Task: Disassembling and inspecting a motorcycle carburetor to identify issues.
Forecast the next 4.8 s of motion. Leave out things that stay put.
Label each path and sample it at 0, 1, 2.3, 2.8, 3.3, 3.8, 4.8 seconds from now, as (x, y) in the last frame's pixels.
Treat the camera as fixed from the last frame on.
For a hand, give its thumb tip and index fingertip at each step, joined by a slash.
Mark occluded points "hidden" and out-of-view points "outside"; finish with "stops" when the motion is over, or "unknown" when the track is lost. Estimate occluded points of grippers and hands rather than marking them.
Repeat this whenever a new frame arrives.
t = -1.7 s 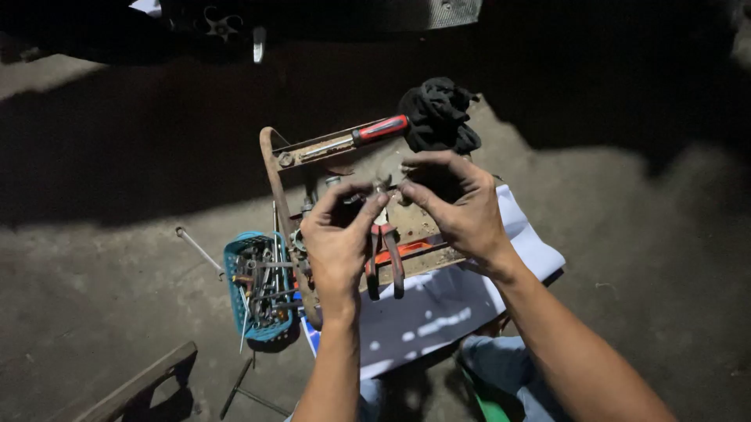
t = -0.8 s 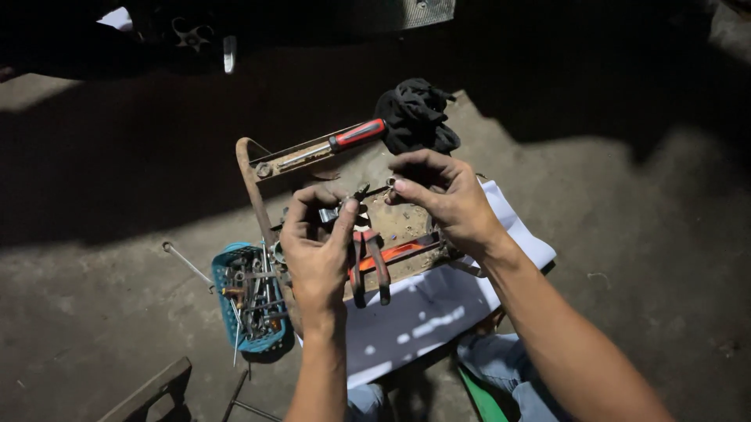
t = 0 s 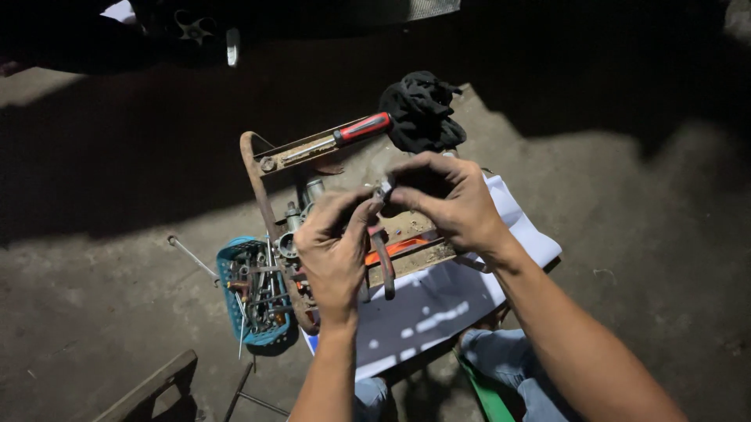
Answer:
small metal screw with spring: (386, 186) (387, 185) (379, 187) (379, 189) (365, 191) hidden hidden
small dark metal lever piece: (377, 195) (370, 189) (370, 195) (371, 192) (358, 192) (346, 192) (367, 188)
left hand: (379, 198)/(378, 189) (357, 192)/(364, 186) (378, 201)/(367, 185) (380, 201)/(371, 186) (358, 200)/(357, 182) (351, 202)/(346, 187) (367, 195)/(359, 182)
right hand: (388, 202)/(389, 177) (386, 181)/(384, 170) (386, 184)/(384, 181) (386, 187)/(388, 188) (372, 202)/(368, 190) (365, 253)/(359, 184) (387, 216)/(374, 185)

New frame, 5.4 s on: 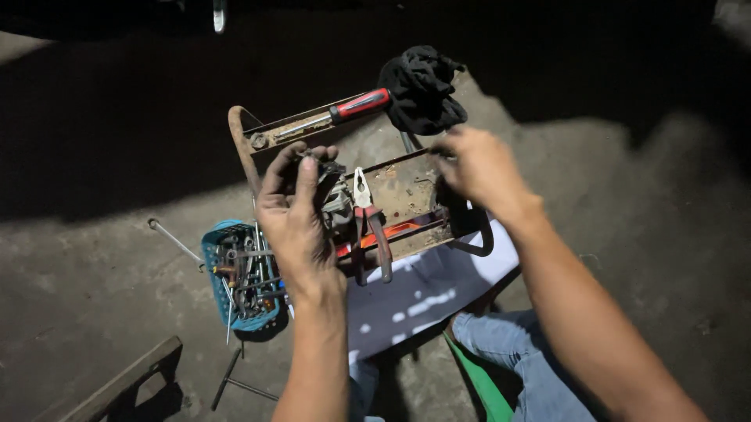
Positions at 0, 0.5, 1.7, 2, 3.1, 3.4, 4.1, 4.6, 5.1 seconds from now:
small metal screw with spring: hidden (425, 159) (438, 124) (431, 126) (427, 139) (411, 142) hidden hidden hidden
small dark metal lever piece: (327, 166) (339, 161) hidden hidden (395, 200) stops
flat black bracket with bolt: hidden hidden hidden hidden (346, 201) (373, 151) (405, 152) (411, 169) (476, 176)
left hand: (307, 158)/(296, 144) (337, 159)/(326, 143) (385, 202)/(388, 184) (410, 201)/(397, 178) (327, 168)/(341, 179) (325, 169)/(342, 176) (354, 176)/(379, 157) (375, 188)/(384, 181) (368, 178)/(371, 165)
right hand: (437, 165)/(437, 153) (420, 172)/(420, 160) (446, 134)/(445, 127) (445, 140)/(443, 130) (436, 134)/(434, 132) (414, 147)/(420, 131) (447, 118)/(446, 116) (451, 117)/(449, 113) (477, 99)/(475, 116)

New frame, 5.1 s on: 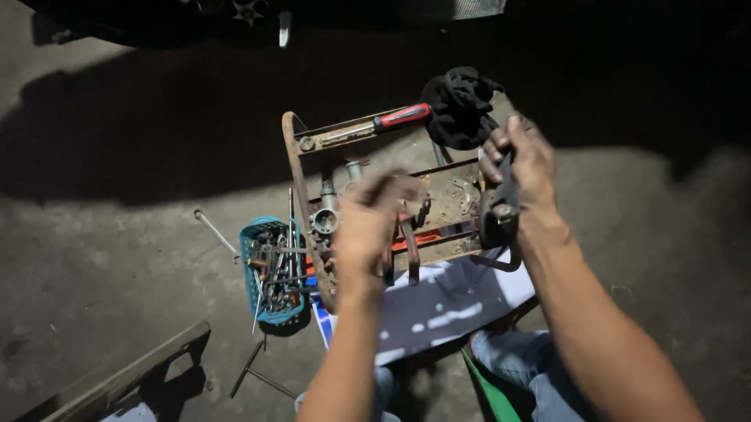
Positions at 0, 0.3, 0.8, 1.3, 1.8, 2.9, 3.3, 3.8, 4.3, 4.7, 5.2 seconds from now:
grey metal carburetor body: (356, 178) (356, 178) (369, 183) (405, 157) (393, 177) (393, 179) (397, 173) (389, 176) (422, 150) (445, 136) (420, 143)
flat black bracket with bolt: (507, 188) (500, 187) (483, 204) (478, 227) (464, 254) (465, 260) (469, 258) (472, 261) (470, 252) (474, 248) (460, 248)
left hand: (403, 181)/(406, 168) (370, 187)/(323, 167) (380, 205)/(344, 182) (388, 189)/(355, 154) (334, 177)/(340, 158) (297, 183)/(344, 165) (296, 175)/(356, 170) (303, 177)/(357, 168) (404, 191)/(373, 141) (429, 197)/(377, 134) (439, 197)/(368, 145)
right hand: (514, 113)/(510, 130) (504, 111)/(505, 124) (479, 127)/(476, 127) (448, 152)/(449, 147) (420, 182)/(413, 172) (424, 177)/(413, 171) (432, 168)/(419, 172) (421, 185)/(420, 175) (435, 172)/(426, 161) (454, 159)/(442, 156) (455, 161)/(445, 162)

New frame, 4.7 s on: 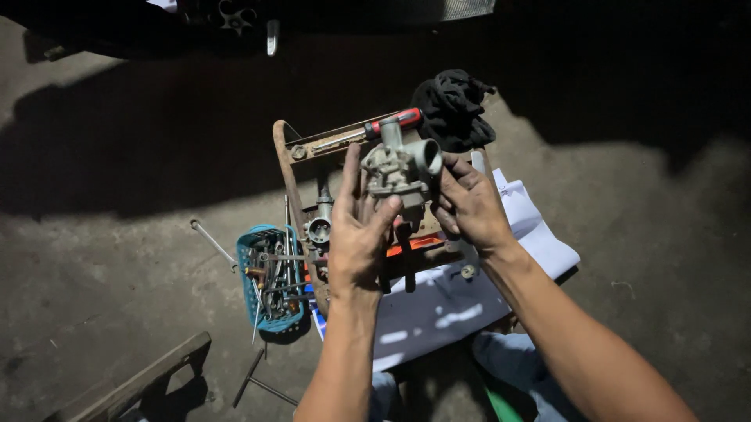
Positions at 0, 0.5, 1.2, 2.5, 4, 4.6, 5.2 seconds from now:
grey metal carburetor body: (399, 168) (385, 172) (379, 169) (389, 185) (483, 296) (377, 222) (378, 212)
flat black bracket with bolt: (466, 256) (452, 256) (467, 262) (524, 226) (517, 192) hidden hidden
left hand: (417, 208)/(363, 145) (427, 206)/(356, 156) (413, 199)/(354, 153) (399, 188)/(366, 160) (478, 284)/(502, 254) (338, 201)/(385, 184) (339, 192)/(376, 172)
right hand: (442, 167)/(431, 164) (444, 169)/(435, 170) (432, 175)/(421, 168) (495, 146)/(483, 147) (573, 111)/(554, 119) (453, 173)/(467, 154) (442, 207)/(430, 199)

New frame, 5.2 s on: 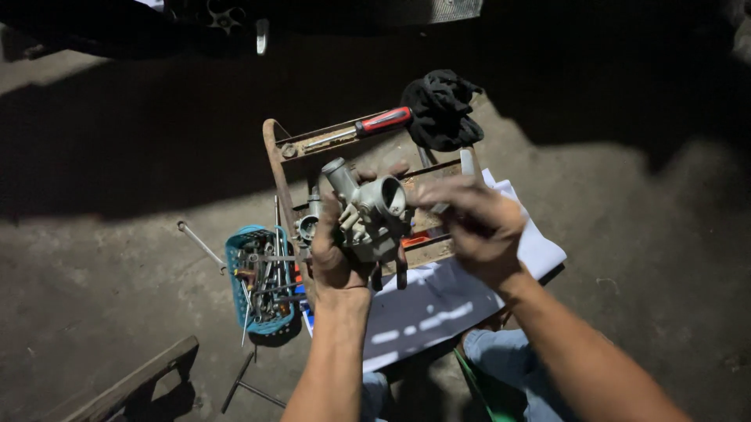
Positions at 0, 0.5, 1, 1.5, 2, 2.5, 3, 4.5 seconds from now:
grey metal carburetor body: (371, 215) (362, 184) (362, 180) (365, 181) (365, 181) (369, 187) (411, 258) (404, 268)
small metal screw with spring: hidden hidden (396, 186) (399, 188) (412, 195) (417, 196) (412, 208) hidden
left hand: (331, 194)/(368, 175) (406, 235)/(345, 167) (408, 212)/(338, 162) (408, 210)/(339, 156) (411, 210)/(344, 157) (389, 202)/(352, 164) (414, 217)/(410, 207) (412, 235)/(411, 231)
right hand: (435, 209)/(422, 201) (448, 167)/(449, 168) (420, 195)/(410, 191) (420, 200)/(410, 194) (421, 194)/(412, 183) (421, 194)/(420, 185) (424, 213)/(417, 207) (414, 237)/(410, 221)

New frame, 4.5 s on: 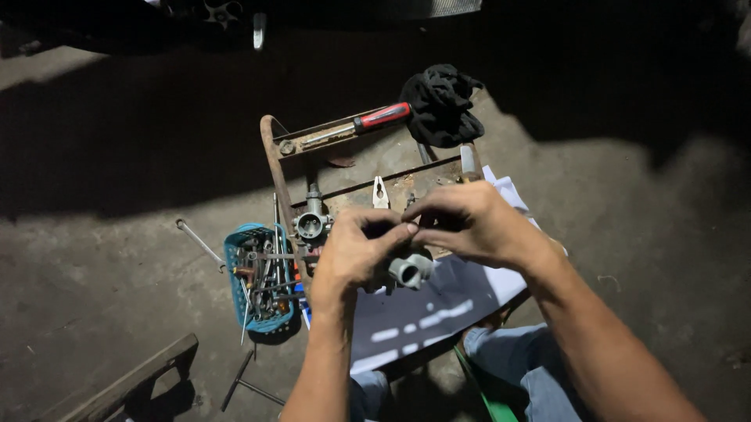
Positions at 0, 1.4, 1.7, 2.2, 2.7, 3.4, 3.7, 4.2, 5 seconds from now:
grey metal carburetor body: (405, 267) (357, 192) (362, 189) (371, 191) (368, 184) (373, 189) stops
left hand: (413, 234)/(412, 230) (406, 230)/(352, 169) (406, 228)/(354, 170) (413, 228)/(366, 168) (415, 223)/(363, 161) (417, 225)/(369, 166) stops
right hand: (415, 236)/(411, 221) (413, 202)/(412, 190) (418, 206)/(417, 196) (414, 207)/(410, 198) (422, 196)/(418, 185) (423, 197)/(422, 201) (426, 198)/(427, 191) (430, 192)/(431, 200) (435, 192)/(432, 195)

